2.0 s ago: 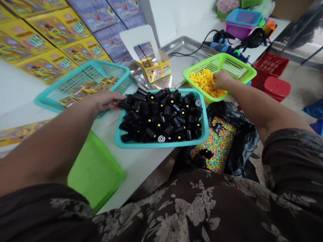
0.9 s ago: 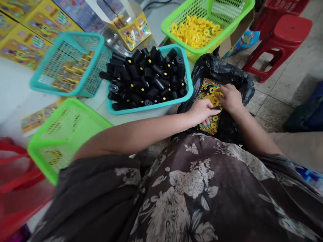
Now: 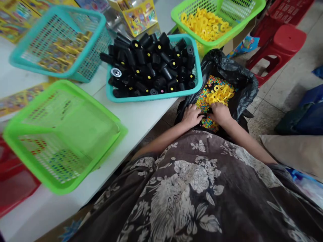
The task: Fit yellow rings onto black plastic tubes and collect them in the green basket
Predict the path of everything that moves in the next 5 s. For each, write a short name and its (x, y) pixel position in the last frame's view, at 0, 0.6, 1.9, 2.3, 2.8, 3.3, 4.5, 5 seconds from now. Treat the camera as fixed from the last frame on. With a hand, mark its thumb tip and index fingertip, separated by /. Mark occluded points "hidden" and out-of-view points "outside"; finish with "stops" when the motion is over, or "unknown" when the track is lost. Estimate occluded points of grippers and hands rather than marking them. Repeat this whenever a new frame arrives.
black plastic tube: (215, 107) (202, 107) (205, 114) (205, 116) (208, 116) (210, 112) (212, 117) (184, 120)
yellow ring: hidden hidden (214, 115) (208, 115) (210, 113) (210, 109) (208, 114) (194, 114)
left hand: (203, 116)/(200, 116) (198, 111)/(200, 106) (211, 119)/(203, 115) (213, 121)/(204, 118) (213, 110)/(207, 115) (212, 107)/(205, 112) (213, 114)/(203, 117) (199, 119)/(190, 116)
right hand: (210, 114)/(211, 108) (200, 111)/(201, 105) (211, 114)/(213, 114) (205, 114)/(209, 115) (209, 111)/(211, 112) (210, 107)/(211, 111) (208, 113)/(210, 114) (207, 112)/(208, 113)

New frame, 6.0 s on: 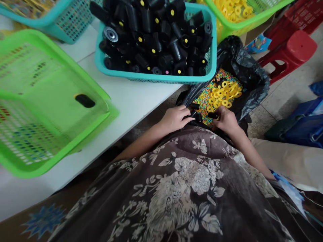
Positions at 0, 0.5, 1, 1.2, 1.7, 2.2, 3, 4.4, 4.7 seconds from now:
black plastic tube: (213, 116) (204, 117) (204, 113) (202, 112) (198, 110) (207, 111) (205, 109) (211, 110) (207, 110)
left hand: (193, 119)/(188, 119) (198, 119)/(193, 119) (202, 117)/(207, 110) (203, 115)/(203, 112) (200, 114)/(200, 110) (211, 115)/(209, 112) (210, 114)/(204, 112) (215, 101)/(209, 108) (212, 100)/(207, 107)
right hand: (213, 120)/(213, 113) (205, 118)/(207, 114) (205, 117)/(205, 111) (209, 113)/(206, 108) (213, 102)/(212, 105) (215, 105)/(219, 108) (211, 104)/(215, 110) (214, 101)/(215, 107) (210, 106)/(211, 105)

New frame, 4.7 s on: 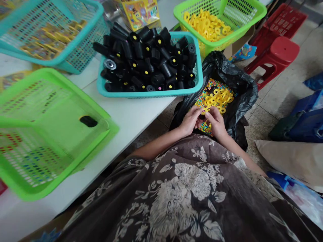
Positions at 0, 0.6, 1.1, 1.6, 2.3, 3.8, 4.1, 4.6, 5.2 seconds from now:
left hand: (205, 107)/(201, 114) (205, 109)/(201, 112) (206, 106)/(202, 115) (213, 119)/(202, 117) (210, 115)/(201, 115) (206, 112)/(199, 116) (205, 109)/(199, 116) (203, 104)/(201, 114) (208, 111)/(201, 118)
right hand: (203, 113)/(206, 112) (205, 110)/(205, 112) (204, 109)/(207, 113) (206, 109)/(206, 111) (204, 107)/(204, 114) (203, 114)/(205, 112) (201, 114)/(205, 113) (198, 118)/(202, 112) (199, 119)/(200, 120)

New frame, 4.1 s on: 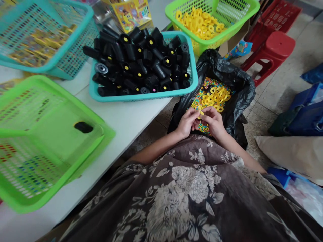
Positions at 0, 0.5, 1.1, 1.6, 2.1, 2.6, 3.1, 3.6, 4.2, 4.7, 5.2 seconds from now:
black plastic tube: (199, 118) (197, 117) (201, 119) (84, 125) (90, 130) (94, 134) stops
yellow ring: (200, 113) (199, 112) (203, 116) (91, 116) hidden hidden hidden hidden hidden hidden hidden
black plastic tube: hidden hidden hidden (195, 118) (198, 122) (200, 115) (192, 117) (194, 120) (199, 119) (203, 117) (204, 120)
left hand: (203, 109)/(197, 116) (200, 104)/(199, 114) (206, 111)/(199, 118) (109, 114)/(94, 116) (127, 121)/(114, 118) (189, 123)/(185, 123) (200, 121)/(194, 117) (201, 125)/(194, 121) (210, 123)/(199, 120) (208, 110)/(201, 117) (211, 108)/(199, 118)
right hand: (199, 114)/(203, 112) (196, 118)/(200, 112) (197, 119)/(198, 120) (200, 125)/(195, 121) (198, 125)/(197, 123) (194, 120)/(195, 116) (204, 120)/(204, 117) (205, 117)/(209, 119) (201, 113)/(208, 116) (202, 110)/(208, 115) (206, 109)/(208, 117)

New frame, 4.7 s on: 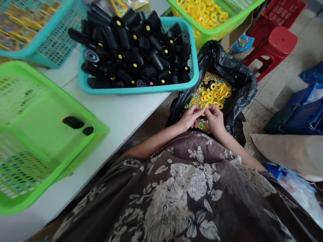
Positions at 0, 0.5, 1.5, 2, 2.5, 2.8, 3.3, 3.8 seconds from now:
black plastic tube: (202, 114) (203, 117) (200, 116) (138, 112) (101, 120) (80, 124) stops
yellow ring: (204, 110) (206, 112) (202, 111) (144, 110) hidden hidden hidden hidden
black plastic tube: hidden hidden hidden (185, 114) (185, 114) (192, 114) (194, 117) (189, 119)
left hand: (207, 107)/(200, 114) (211, 105)/(198, 115) (206, 104)/(197, 114) (145, 103)/(139, 105) (68, 113)/(72, 121) (174, 121)/(168, 123) (200, 122)/(199, 113) (198, 122)/(196, 116)
right hand: (202, 106)/(207, 112) (206, 105)/(207, 114) (200, 114)/(198, 108) (194, 114)/(193, 114) (189, 117)/(191, 113) (195, 114)/(196, 111) (197, 112)/(198, 115) (200, 115)/(198, 113)

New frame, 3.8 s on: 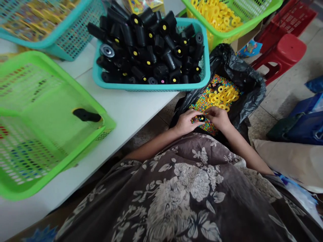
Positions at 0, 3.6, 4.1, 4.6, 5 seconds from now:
black plastic tube: (200, 118) hidden hidden hidden (247, 115)

